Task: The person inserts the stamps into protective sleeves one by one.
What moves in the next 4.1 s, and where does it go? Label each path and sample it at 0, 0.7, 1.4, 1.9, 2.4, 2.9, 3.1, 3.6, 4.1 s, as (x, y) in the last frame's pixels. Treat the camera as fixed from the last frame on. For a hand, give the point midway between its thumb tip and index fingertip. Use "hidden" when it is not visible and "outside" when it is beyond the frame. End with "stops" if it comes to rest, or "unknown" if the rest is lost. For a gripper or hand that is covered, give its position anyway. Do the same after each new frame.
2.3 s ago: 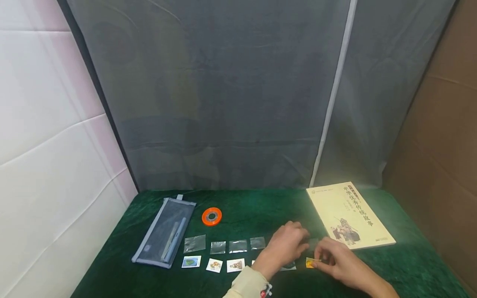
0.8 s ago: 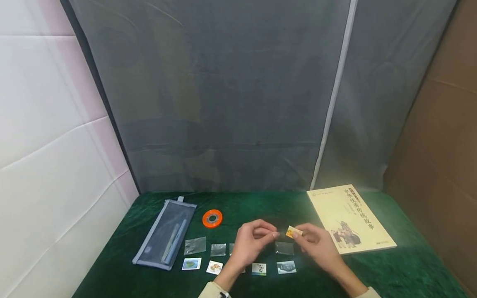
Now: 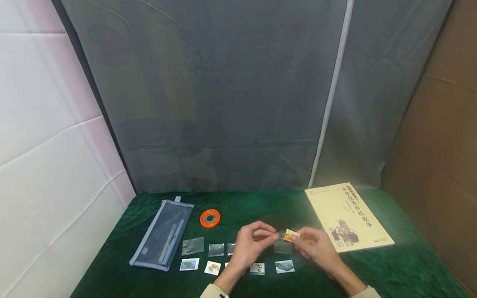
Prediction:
yellow-orange stamp: (291, 236) (290, 240) (289, 241) (287, 242) (283, 242) (282, 242) (282, 242) (282, 242) (289, 247)
clear plastic sleeve: (279, 236) (281, 238) (281, 240) (282, 242) (282, 242) (281, 242) (281, 242) (282, 242) (288, 247)
left hand: (267, 233) (269, 234) (269, 236) (270, 236) (270, 236) (271, 237) (272, 237) (273, 237) (278, 240)

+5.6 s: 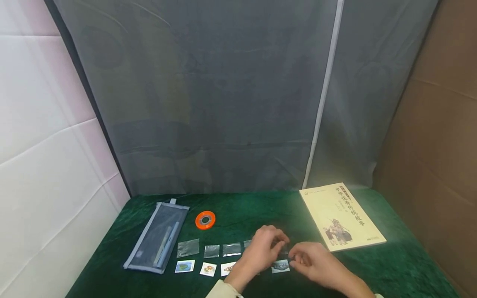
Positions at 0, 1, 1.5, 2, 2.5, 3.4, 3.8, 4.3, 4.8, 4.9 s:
blue-gray landscape stamp: (280, 266) (283, 244) (283, 232) (283, 235) (283, 235) (283, 235) (281, 237) (279, 240) stops
clear plastic sleeve: (283, 249) (275, 244) (265, 233) (269, 238) (270, 236) (270, 236) (271, 238) (273, 240) stops
left hand: (276, 242) (263, 241) (253, 231) (256, 232) (257, 233) (257, 234) stops
right hand: (278, 260) (271, 245) (273, 233) (274, 237) stops

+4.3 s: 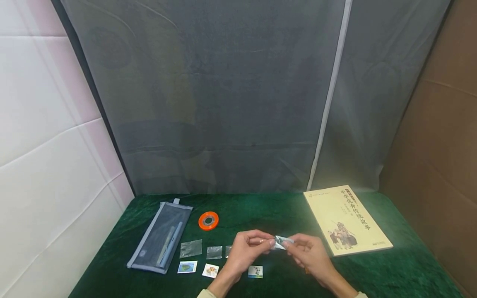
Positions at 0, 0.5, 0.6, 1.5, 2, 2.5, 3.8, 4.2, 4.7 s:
blue-gray landscape stamp: (282, 243) (280, 242) (280, 243) (278, 244) (277, 245) (280, 250) (286, 266) stops
clear plastic sleeve: (277, 243) (278, 242) (278, 243) (277, 244) (276, 245) (280, 250) (285, 266) stops
left hand: (263, 239) (263, 239) (263, 238) (266, 239) (267, 240) (271, 246) (270, 263) (250, 241) (245, 244)
right hand: (275, 243) (276, 240) (276, 240) (274, 244) (274, 245) (274, 243) (276, 259) (270, 257) (246, 272)

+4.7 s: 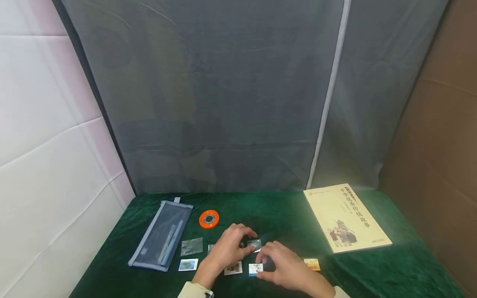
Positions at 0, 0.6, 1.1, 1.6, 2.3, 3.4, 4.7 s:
white stamp with blue-green design: (256, 269) (262, 257) (282, 235) (280, 234) stops
clear plastic sleeve: (254, 245) (254, 244) (259, 239) (264, 232) (268, 234) stops
left hand: (246, 242) (246, 243) (247, 233) (254, 227) stops
right hand: (247, 270) (251, 255) (271, 232) (269, 234) (270, 232) (270, 232) (270, 236)

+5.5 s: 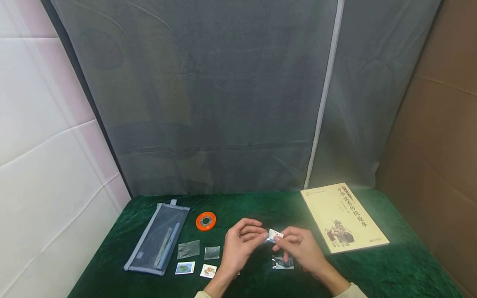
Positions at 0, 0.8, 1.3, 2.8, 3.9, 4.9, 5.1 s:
white stamp with blue-green design: (275, 236) (273, 236) (271, 238) (271, 240) (259, 264) stops
clear plastic sleeve: (269, 236) (270, 236) (270, 238) (270, 240) (258, 264) stops
left hand: (255, 228) (255, 228) (256, 229) (258, 233) (247, 258) (225, 237) (223, 240)
right hand: (266, 239) (266, 235) (265, 237) (263, 242) (250, 256) (237, 262) (226, 268)

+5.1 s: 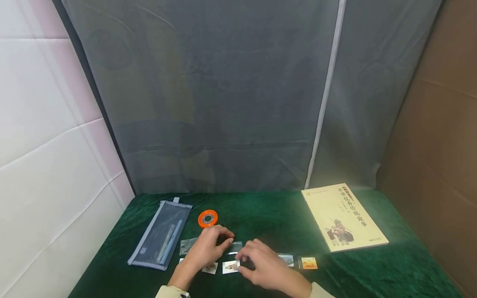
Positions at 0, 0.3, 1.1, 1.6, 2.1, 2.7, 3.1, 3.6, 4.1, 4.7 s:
white stamp with brown figure: (231, 267) (231, 267) (231, 267) (262, 235) (276, 229) (277, 227) (278, 227) (276, 230) (275, 232) (274, 235)
clear plastic sleeve: (234, 248) (233, 246) (233, 243) (251, 231) (261, 227) (265, 230) (266, 229) (266, 230) (267, 233) (268, 233)
left hand: (225, 238) (225, 246) (223, 242) (241, 226) (251, 224) (255, 228) (255, 228) (255, 228) (257, 229) (259, 230)
right hand: (227, 264) (221, 267) (222, 262) (255, 232) (268, 226) (271, 228) (271, 228) (269, 231) (268, 232) (267, 235)

